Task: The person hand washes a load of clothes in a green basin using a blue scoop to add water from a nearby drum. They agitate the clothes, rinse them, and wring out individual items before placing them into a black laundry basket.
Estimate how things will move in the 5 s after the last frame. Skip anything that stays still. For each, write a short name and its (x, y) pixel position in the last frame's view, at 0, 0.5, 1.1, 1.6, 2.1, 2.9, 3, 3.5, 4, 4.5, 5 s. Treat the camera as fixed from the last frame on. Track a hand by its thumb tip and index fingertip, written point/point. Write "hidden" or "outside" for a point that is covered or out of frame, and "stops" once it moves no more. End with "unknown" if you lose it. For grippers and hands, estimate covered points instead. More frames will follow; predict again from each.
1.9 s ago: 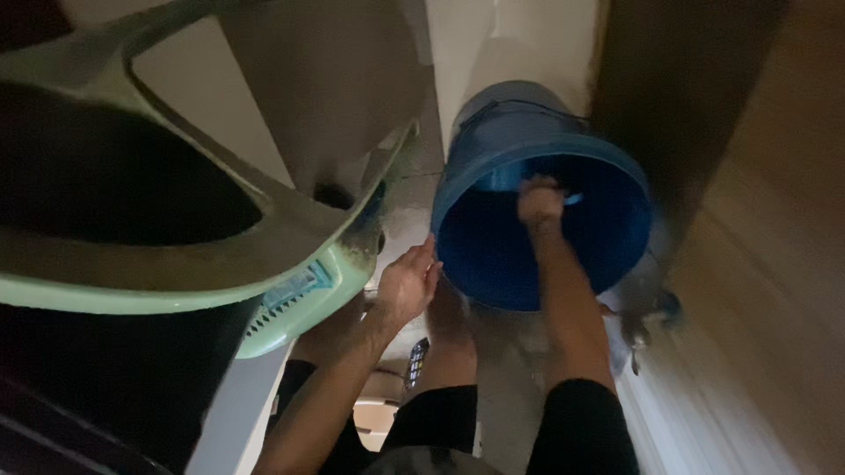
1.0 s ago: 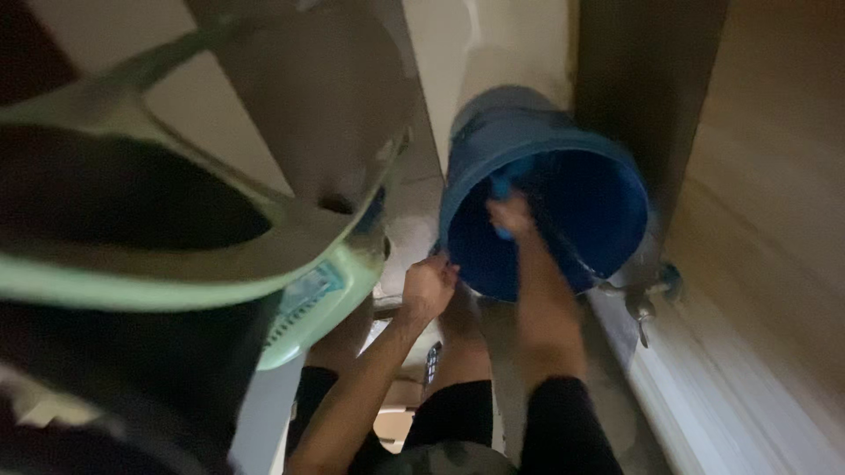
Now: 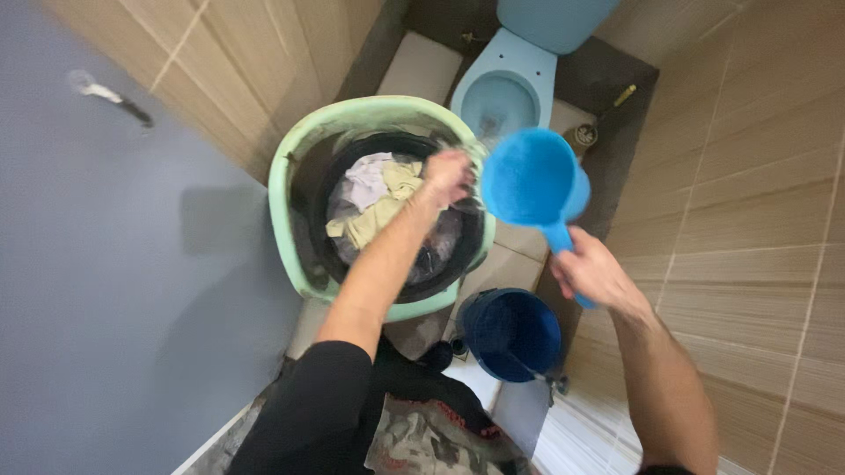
blue plastic scoop: (532, 181) (442, 163) (474, 166) (540, 315) (496, 318) (496, 318) (496, 318) (496, 318) (496, 318) hidden hidden
pale yellow garment: (383, 205) (383, 205) (383, 205) (383, 205) (383, 205) (407, 211) (400, 214) (396, 176) (393, 191) (389, 201) (408, 227)
left hand: (466, 160)/(468, 163) (380, 185)/(382, 186) (448, 217)/(441, 220) (414, 260)/(407, 251) (381, 279)/(381, 223) (388, 242)/(382, 223) (385, 237)/(382, 215) (384, 190)/(376, 169) (390, 206)/(376, 182) (394, 268)/(388, 212) (402, 270)/(390, 237)
right hand: (559, 254)/(554, 254) (472, 231)/(473, 223) (493, 224)/(493, 205) (539, 324)/(536, 328) (418, 278)/(439, 225) (407, 251)/(417, 230) (401, 243)/(411, 223) (399, 196)/(408, 174) (397, 215)/(406, 186) (392, 227)/(408, 192) (403, 233)/(417, 215)

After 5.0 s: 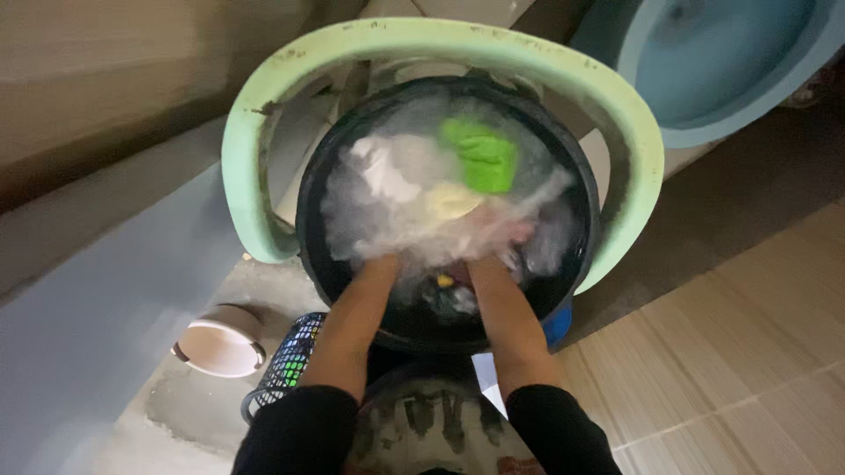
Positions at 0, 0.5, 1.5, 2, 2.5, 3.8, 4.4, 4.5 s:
pale yellow garment: (449, 202) (441, 198) (404, 184) (404, 184) hidden hidden hidden hidden
lime green garment: (482, 154) (482, 154) (482, 154) (482, 154) (482, 154) (479, 172) (478, 138) (478, 138)
dark maroon garment: hidden hidden (409, 229) (354, 236) hidden hidden hidden hidden
navy blue garment: hidden hidden (482, 204) (467, 212) hidden (402, 153) hidden hidden
left hand: (423, 238)/(421, 190) (453, 248)/(430, 197) (378, 240)/(357, 205) (441, 238)/(418, 197) (429, 215)/(420, 187) (405, 207)/(431, 177) (412, 201)/(404, 158) (413, 213)/(395, 169)
right hand: (440, 209)/(466, 185) (503, 191)/(533, 181) (406, 262)/(437, 233) (490, 212)/(530, 198) (486, 174)/(516, 173) (443, 193)/(490, 142) (504, 185)/(498, 190) (508, 183)/(499, 182)

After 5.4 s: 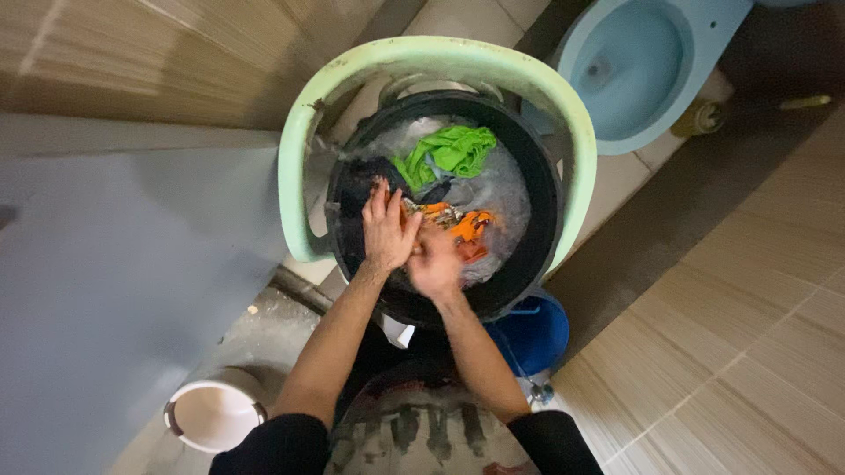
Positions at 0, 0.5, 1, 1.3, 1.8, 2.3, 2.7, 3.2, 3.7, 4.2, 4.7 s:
rust red garment: (469, 249) (469, 249) (469, 249) (469, 249) (469, 249) (469, 249) (469, 249) (432, 259) (446, 217) (458, 218) (478, 220)
orange garment with striped trim: (462, 224) (435, 210) (438, 213) (441, 216) (411, 228) hidden hidden hidden hidden hidden hidden
floral patterned garment: hidden hidden hidden hidden (461, 196) (461, 196) (452, 194) (373, 203) (364, 200) hidden hidden
left hand: (424, 216)/(398, 186) (432, 220)/(407, 185) (440, 215)/(418, 184) (385, 222)/(383, 204) (430, 199)/(405, 171) (423, 189)/(406, 171) (425, 193)/(412, 178) (384, 222)/(366, 214) (425, 243)/(424, 193) (431, 225)/(425, 198) (467, 238)/(439, 228)
right hand: (415, 250)/(424, 224) (449, 209)/(477, 204) (483, 196)/(489, 183) (424, 234)/(425, 220) (472, 222)/(506, 214) (447, 193)/(470, 200) (448, 209)/(466, 221) (435, 234)/(451, 246) (435, 218)/(481, 184) (461, 191)/(482, 178) (471, 224)/(489, 200)

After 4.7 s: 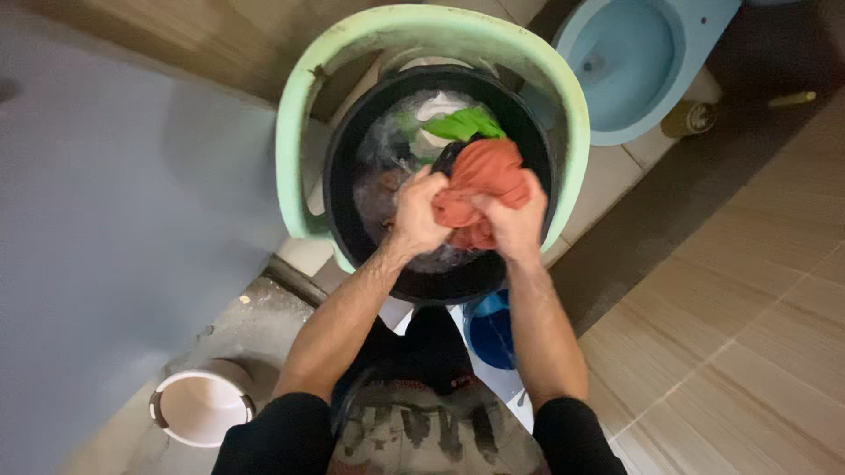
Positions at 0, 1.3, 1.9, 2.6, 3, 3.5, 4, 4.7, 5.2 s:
white garment: (442, 106) (442, 106) (442, 106) (450, 135) (474, 146) (429, 227) (427, 230) hidden hidden
lime green garment: (462, 125) (462, 125) (462, 125) (405, 154) (439, 246) stops
rust red garment: (485, 187) (433, 214) (484, 227) stops
orange garment with striped trim: hidden hidden hidden hidden hidden (475, 140) (480, 128) (460, 144) (423, 174)
left hand: (472, 212)/(444, 201) (412, 194)/(421, 158) (440, 243)/(429, 199) (405, 218)/(394, 206) (469, 190)/(452, 130) (417, 244)/(409, 230) (421, 242)/(404, 226) (425, 242)/(419, 224) (424, 209)/(402, 181)
right hand: (477, 198)/(494, 175) (426, 192)/(446, 151) (474, 107)/(475, 106) (424, 181)/(435, 160) (386, 229)/(397, 211) (403, 275)/(406, 260) (441, 183)/(473, 147) (488, 149)/(499, 136) (383, 239)/(385, 219)

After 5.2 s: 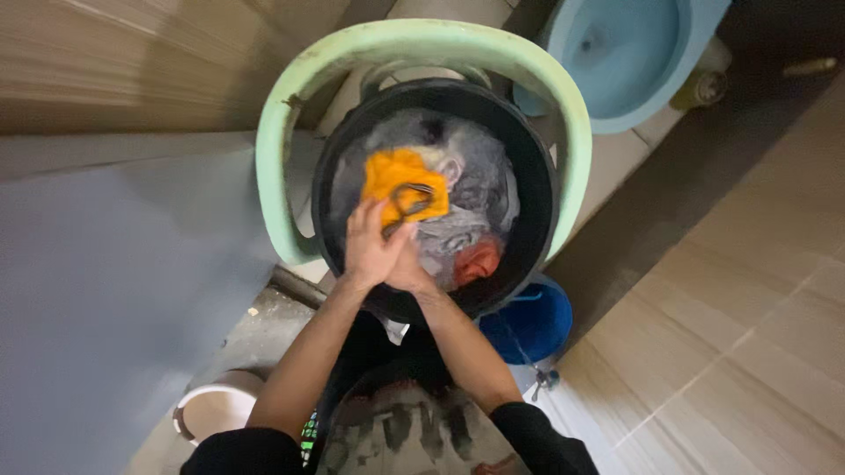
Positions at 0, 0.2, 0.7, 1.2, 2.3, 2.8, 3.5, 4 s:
orange garment with striped trim: (405, 187) (389, 168) (378, 165) (401, 117) stops
gray garment: (456, 231) (456, 231) (447, 215) (441, 205) hidden (426, 189) (479, 163) (479, 163)
left hand: (408, 228)/(383, 199) (435, 216)/(403, 172) (433, 196)/(401, 150) (413, 182)/(395, 153) (416, 218)/(403, 183) (397, 205)/(384, 173) (423, 217)/(393, 180) (404, 175)/(381, 142)
right hand: (370, 257)/(371, 235) (430, 230)/(438, 211) (454, 197)/(477, 201) (448, 201)/(456, 186) (459, 184)/(474, 188) (446, 206)/(460, 198) (480, 202)/(481, 192) (471, 193)/(468, 190)

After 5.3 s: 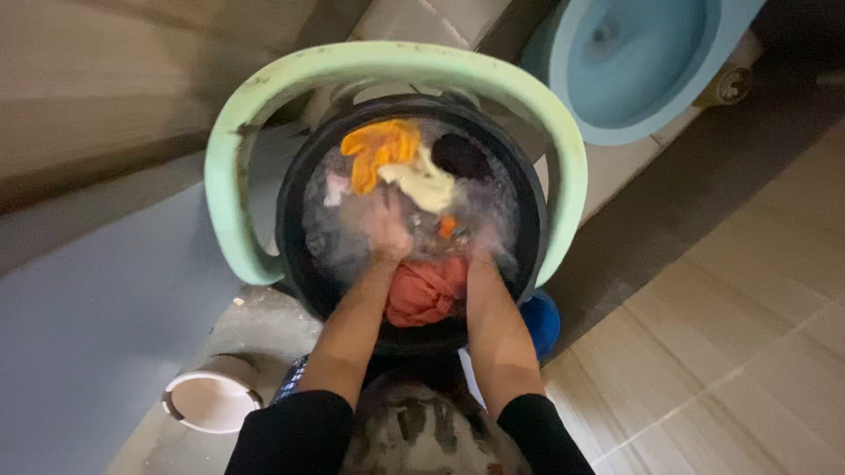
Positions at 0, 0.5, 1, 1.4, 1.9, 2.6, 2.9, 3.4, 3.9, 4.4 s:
dark maroon garment: (461, 156) (433, 156) (367, 163) (377, 157) (401, 162) (391, 216) (396, 232) (395, 205) (375, 198) (349, 211)
navy blue garment: hidden (445, 210) (365, 260) (377, 260) (382, 274) (389, 297) (389, 297) (389, 297) hidden hidden
left hand: (408, 212)/(389, 177) (407, 202)/(401, 175) (338, 218)/(332, 221) (384, 211)/(367, 174) (414, 199)/(393, 166) (368, 257)/(390, 257) (283, 242)/(296, 252) (399, 237)/(382, 220) (396, 226)/(385, 199) (365, 230)/(328, 204)
right hand: (478, 201)/(465, 206) (452, 221)/(468, 195) (379, 268)/(385, 272) (386, 259)/(423, 232) (402, 231)/(418, 212) (393, 228)/(390, 206) (488, 248)/(480, 227) (422, 221)/(461, 192) (425, 194)/(446, 181) (379, 230)/(377, 220)

